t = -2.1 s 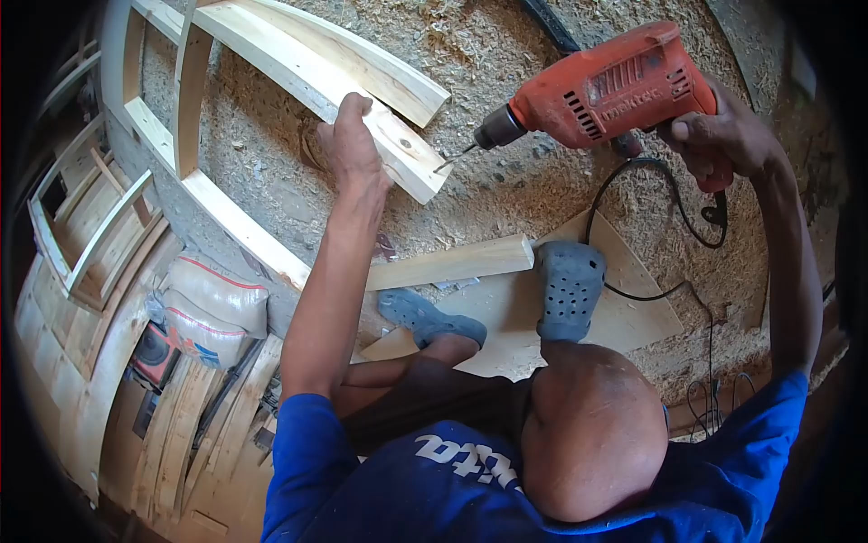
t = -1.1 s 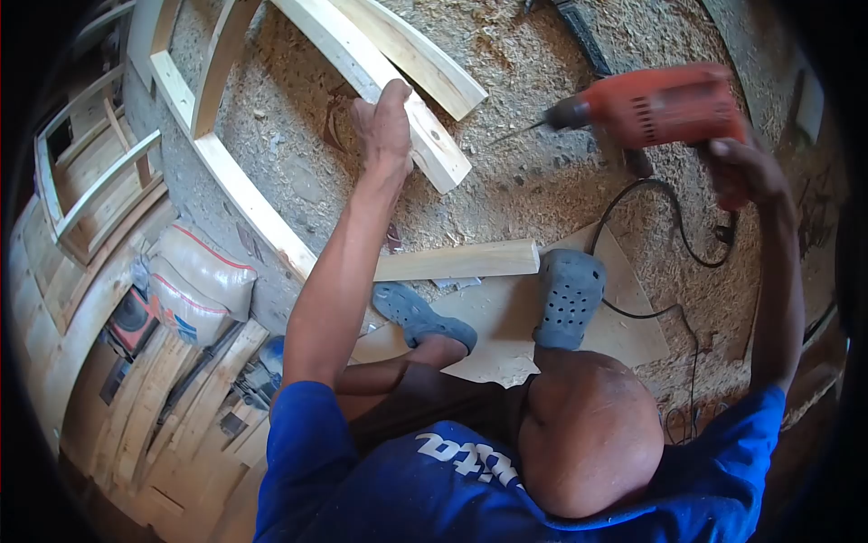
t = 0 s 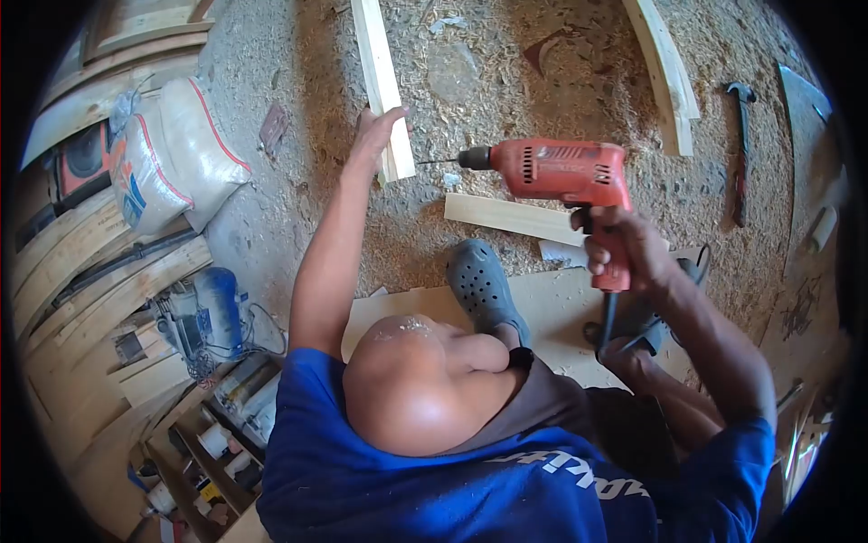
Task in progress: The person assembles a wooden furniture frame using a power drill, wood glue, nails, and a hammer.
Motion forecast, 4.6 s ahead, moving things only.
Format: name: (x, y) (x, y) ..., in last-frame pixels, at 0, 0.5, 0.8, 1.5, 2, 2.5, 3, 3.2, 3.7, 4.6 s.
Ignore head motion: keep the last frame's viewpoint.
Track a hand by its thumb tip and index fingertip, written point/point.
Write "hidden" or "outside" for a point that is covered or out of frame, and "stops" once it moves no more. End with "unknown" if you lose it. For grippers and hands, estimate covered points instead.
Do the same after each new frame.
red power drill: (567, 174) (535, 182) (533, 182) (517, 182) (530, 177) (534, 179) (532, 176) (525, 176) (499, 173) (822, 294)
left hand: (409, 108)/(400, 105) (401, 117)/(406, 115) (402, 116)/(407, 114) (401, 115)/(406, 113) (399, 114)/(395, 112) (398, 115)/(396, 119) (397, 113)/(397, 121) (393, 111)/(392, 120) (398, 113)/(394, 118) (521, 220)/(514, 179)
right hand: (598, 213)/(578, 207) (564, 213)/(549, 207) (561, 217)/(550, 214) (540, 217)/(534, 213) (558, 213)/(549, 210) (562, 214)/(551, 208) (558, 209)/(550, 209) (550, 209)/(542, 204) (517, 205)/(511, 205) (810, 352)/(831, 314)

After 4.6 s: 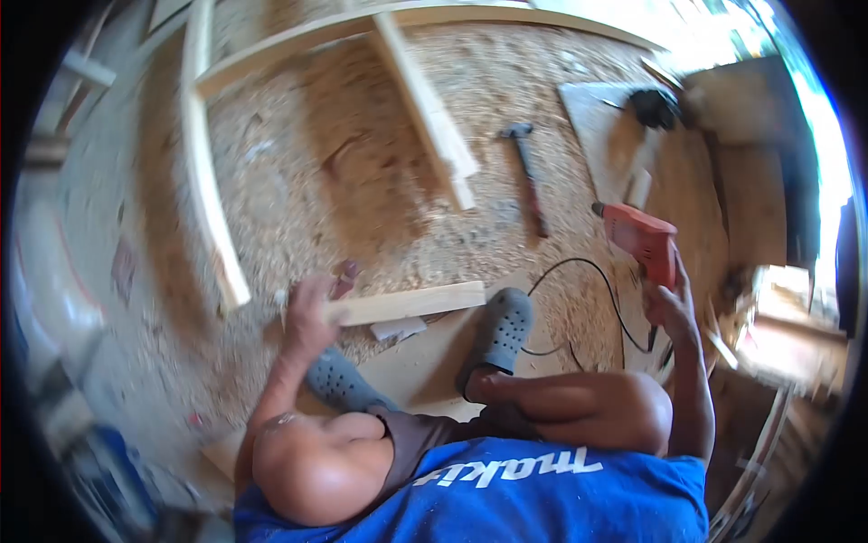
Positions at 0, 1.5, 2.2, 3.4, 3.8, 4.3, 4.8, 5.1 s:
red power drill: (643, 238) (592, 297) stops
short wooden crosspiece: (400, 304) (497, 224) (584, 191) (629, 210) (509, 189) (455, 180) (448, 179) (377, 242)
white glue bottle with green nozzle: (637, 189) (637, 188) (728, 228) (760, 223) (741, 235) (721, 221) (654, 194) (594, 226)
left hand: (346, 312)/(330, 280) (508, 193)/(500, 233) (597, 243)/(596, 198) (651, 260)/(633, 191) (408, 112)/(449, 131) (339, 150)/(395, 143) (322, 157)/(374, 153) (279, 252)/(299, 245)
right hand: (653, 282)/(660, 244) (630, 183)/(634, 188) (740, 234)/(732, 198) (769, 221)/(770, 200) (748, 233)/(746, 215) (727, 223)/(721, 202) (668, 202)/(650, 184) (592, 224)/(597, 224)

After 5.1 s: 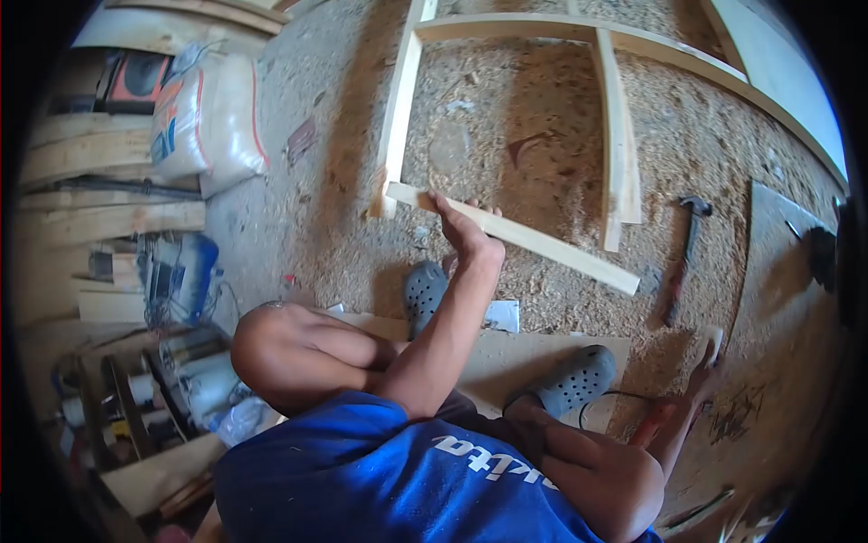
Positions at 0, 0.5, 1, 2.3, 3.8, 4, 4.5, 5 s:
short wooden crosspiece: (515, 233) (497, 243) (502, 236) (539, 234) (559, 244) (559, 245) (566, 248) (552, 238)
dark metal nail: hidden hidden hidden hidden hidden hidden (749, 371) (630, 249)
left hand: (429, 195)/(451, 199) (416, 209)/(436, 219) (408, 210)/(444, 212) (614, 256)/(583, 254) (606, 245)/(575, 243) (606, 247)/(576, 242) (609, 249)/(589, 244) (602, 247)/(572, 243)
right hand: (713, 342)/(719, 347) (617, 302)/(609, 302) (577, 256)/(567, 254) (577, 243)/(565, 238) (741, 406)/(744, 403) (740, 406)/(743, 400) (765, 382)/(765, 379) (661, 259)/(661, 260)

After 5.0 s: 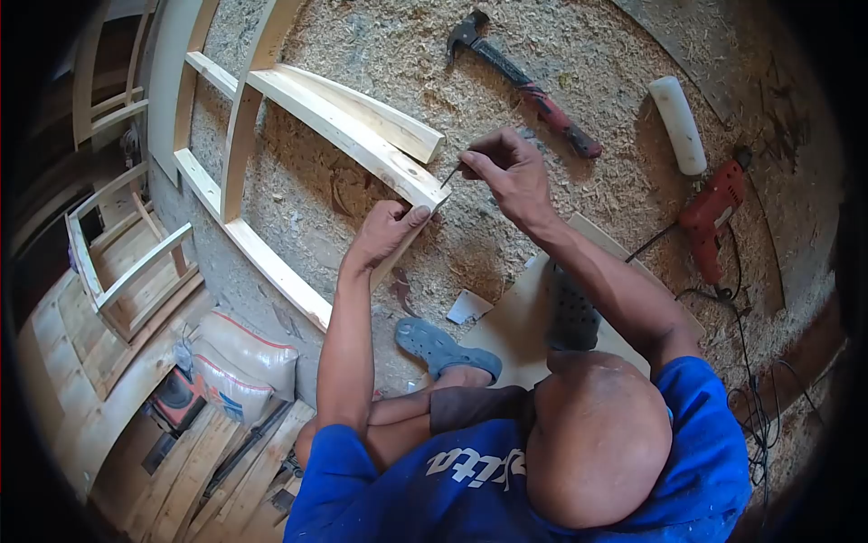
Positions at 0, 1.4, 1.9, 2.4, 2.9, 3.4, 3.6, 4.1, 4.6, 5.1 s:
claw hammer with red and black handle: (523, 86) (523, 86) (522, 83) (625, 131) (656, 139) (575, 181) (583, 204) (592, 202) (549, 199) (513, 230)
left hand: (428, 210)/(420, 227) (429, 211)/(419, 226) (430, 206)/(426, 231) (430, 208)/(427, 231) (432, 207)/(429, 225) (435, 215)/(424, 231) (436, 231)/(418, 224) (444, 216)/(420, 221) (443, 209)/(421, 214) (444, 206)/(421, 213)
right hand: (469, 154)/(473, 151) (445, 185)/(448, 177) (546, 114)/(545, 78) (623, 177)/(630, 128) (633, 201)/(651, 149) (577, 249)/(581, 195) (586, 250)/(594, 199) (592, 249)/(600, 201) (552, 247)/(561, 193) (530, 268)/(521, 234)

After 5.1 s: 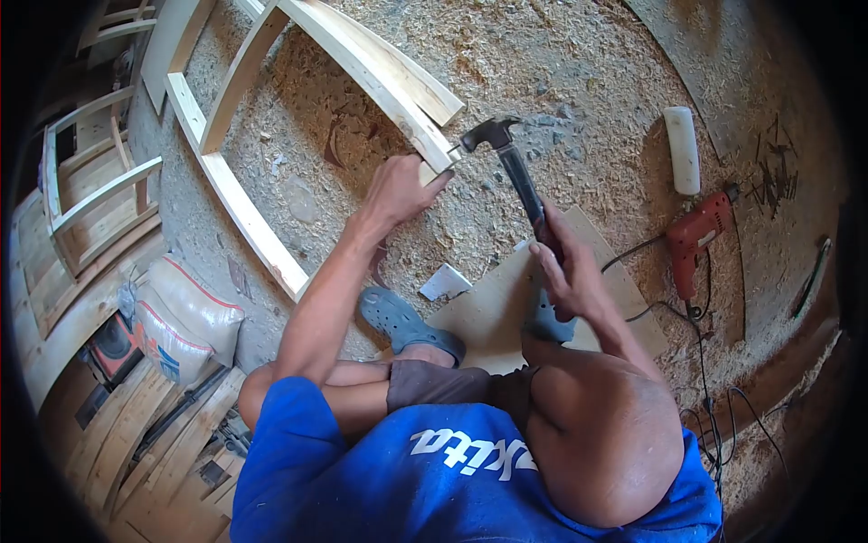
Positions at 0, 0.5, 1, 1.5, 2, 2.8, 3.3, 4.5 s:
short wooden crosspiece: (374, 227) (370, 228) (369, 227) (369, 225) (367, 223) (360, 225) (351, 222) (357, 216)
claw hammer with red and black handle: (529, 200) (525, 197) (612, 182) (756, 174) (723, 177) (676, 146) (494, 199) (529, 199)
left hand: (458, 167)/(428, 171) (455, 173)/(431, 170) (425, 207)/(401, 197) (420, 198)/(394, 199) (416, 196)/(391, 198) (406, 196)/(387, 200) (400, 202)/(383, 201) (405, 200)/(388, 193)
right hand: (544, 237)/(541, 202) (541, 245)/(543, 205) (608, 225)/(619, 181) (738, 189)/(739, 167) (681, 184)/(672, 180) (656, 162)/(644, 146) (540, 206)/(538, 172) (551, 207)/(539, 189)

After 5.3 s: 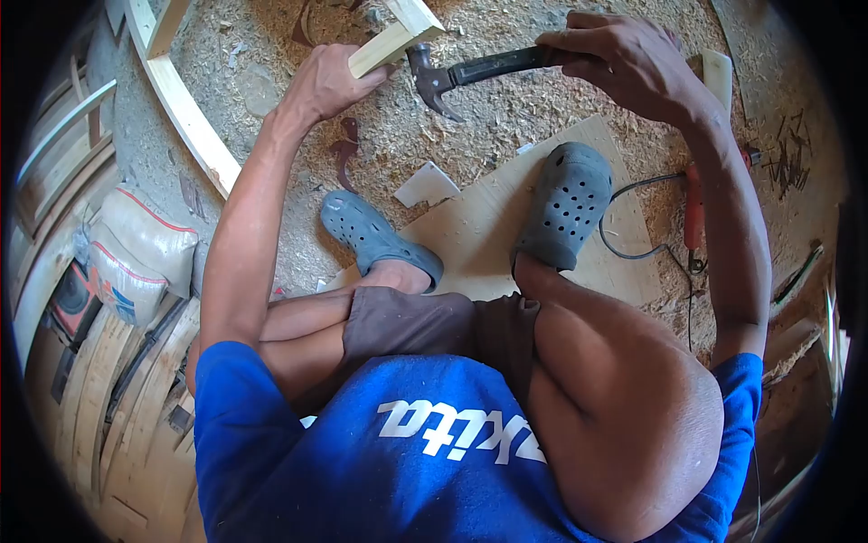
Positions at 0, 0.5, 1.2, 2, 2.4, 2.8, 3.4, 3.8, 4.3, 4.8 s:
short wooden crosspiece: (325, 95) (311, 111) (318, 105) (310, 108) (307, 108) (306, 106) (304, 109) stops
claw hammer with red and black handle: (522, 60) (578, 99) (570, 110) (570, 110) (570, 110) (570, 110) (570, 110) (570, 110) (584, 103) (554, 61)
dark metal nail: hidden hidden hidden (774, 77) (497, 5) (452, 7) stops
left hand: (390, 76)/(370, 71) (428, 53)/(396, 36) (428, 42)/(407, 25) (429, 45)/(402, 26) (426, 47)/(403, 32) (429, 45)/(398, 37) (421, 46)/(396, 36) (426, 45)/(399, 32) (430, 47)/(388, 49) (431, 44)/(389, 44)
right hand: (569, 72)/(546, 47) (608, 116)/(600, 90) (683, 101)/(690, 83) (776, 91)/(766, 87) (536, 0)/outside (486, 1)/outside outside (452, 6)/outside (597, 120)/(605, 106) (579, 78)/(573, 68)

